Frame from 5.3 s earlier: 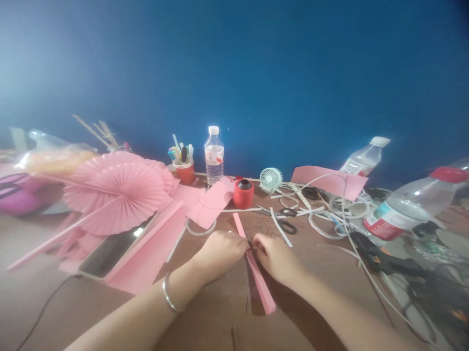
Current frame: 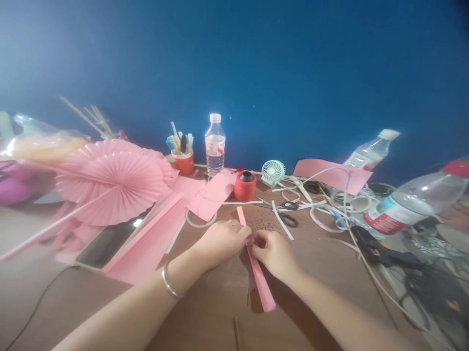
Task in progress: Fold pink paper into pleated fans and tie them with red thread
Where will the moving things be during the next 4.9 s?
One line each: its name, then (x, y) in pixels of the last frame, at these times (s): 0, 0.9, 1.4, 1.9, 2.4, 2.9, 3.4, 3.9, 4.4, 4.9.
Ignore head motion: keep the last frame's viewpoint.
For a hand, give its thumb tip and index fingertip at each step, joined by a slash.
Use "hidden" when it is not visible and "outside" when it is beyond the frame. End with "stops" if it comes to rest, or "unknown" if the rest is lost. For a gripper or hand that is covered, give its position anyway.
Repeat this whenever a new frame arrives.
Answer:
left hand: (243, 237)/(242, 239) (249, 241)/(250, 244) (244, 241)/(247, 244) (244, 241)/(246, 244) (242, 243)/(244, 246) (245, 244)/(246, 253) (247, 238)/(252, 243) (247, 239)/(249, 243) (250, 244)/(248, 245) (246, 245)/(247, 247)

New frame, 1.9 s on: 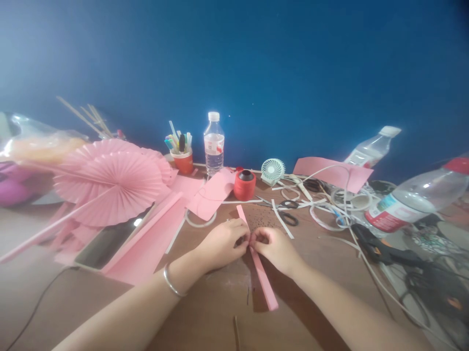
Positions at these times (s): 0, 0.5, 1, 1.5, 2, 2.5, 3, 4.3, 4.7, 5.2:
left hand: (244, 241)/(246, 244) (241, 243)/(244, 246) (244, 244)/(246, 253) (247, 238)/(251, 243) (247, 239)/(249, 243) (249, 244)/(248, 245) stops

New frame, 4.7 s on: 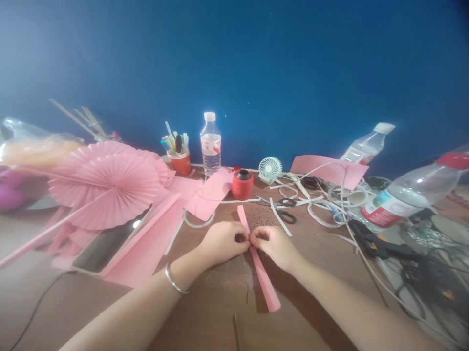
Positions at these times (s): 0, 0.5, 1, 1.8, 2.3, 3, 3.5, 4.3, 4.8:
right hand: (253, 241)/(252, 245) (254, 242)/(251, 245) (254, 240)/(253, 244) (256, 239)/(253, 243) (255, 242)/(254, 243) (260, 241)/(258, 239) (267, 237)/(254, 235) (258, 248)/(256, 250) (258, 249)/(257, 252)

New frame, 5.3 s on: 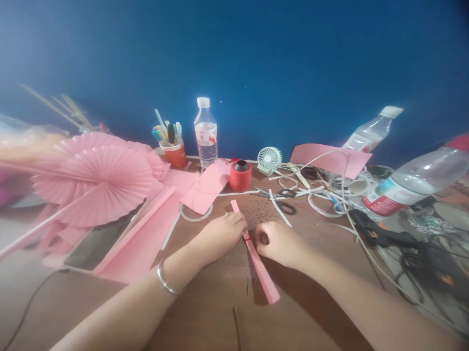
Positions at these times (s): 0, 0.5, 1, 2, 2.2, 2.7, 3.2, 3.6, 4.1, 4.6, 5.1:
left hand: (241, 231)/(241, 233) (233, 231)/(243, 229) (241, 237)/(241, 233) (243, 235)/(241, 237) (242, 235)/(243, 237) (237, 234)/(246, 235) (241, 228)/(244, 230) (242, 224)/(242, 227) (243, 222)/(242, 224) (243, 221)/(243, 222) (239, 216)/(237, 222)
right hand: (262, 245)/(263, 247) (265, 248)/(268, 250) (263, 241)/(266, 243) (269, 238)/(268, 239) (270, 238)/(270, 239) (275, 237)/(274, 240) (256, 226)/(255, 228) (252, 220)/(254, 217) stops

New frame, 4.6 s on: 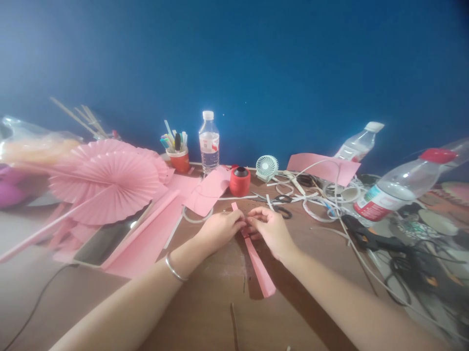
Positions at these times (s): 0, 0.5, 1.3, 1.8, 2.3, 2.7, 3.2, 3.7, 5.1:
black-handled scissors: (275, 204) (275, 204) (275, 204) (275, 204) (275, 204) (275, 204) (275, 202) (280, 202) (275, 240)
left hand: (242, 223)/(242, 224) (238, 216)/(237, 223) (248, 233)/(249, 228) (247, 228)/(250, 230) (245, 228)/(250, 228) (244, 226)/(247, 228) (246, 231)/(248, 234) (245, 227)/(247, 231) (244, 224)/(246, 229)
right hand: (248, 218)/(251, 216) (249, 219)/(253, 217) (253, 216)/(255, 216) (255, 217)/(257, 215) (254, 217)/(255, 214) (247, 233)/(256, 231) (283, 209)/(277, 201) (288, 208)/(289, 207) (283, 251)/(294, 247)

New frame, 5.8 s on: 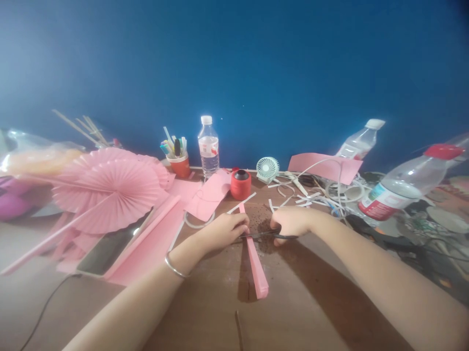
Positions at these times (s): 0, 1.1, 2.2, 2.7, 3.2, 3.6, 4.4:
pleated pink paper strip: (252, 250) (252, 252) (238, 258) (246, 226) (249, 241) (255, 244) (257, 260)
black-handled scissors: (270, 235) (264, 235) (277, 212) stops
left hand: (245, 226)/(248, 232) (245, 224)/(249, 231) (213, 208)/(218, 205) (242, 229)/(245, 223) (242, 232)/(246, 235) (177, 189)/(182, 182) unknown
right hand: (276, 243)/(286, 238) (269, 246)/(281, 240) (236, 254)/(244, 246) (253, 230)/(249, 236) (245, 237)/(245, 235) (251, 233)/(255, 247) (248, 244)/(254, 252)

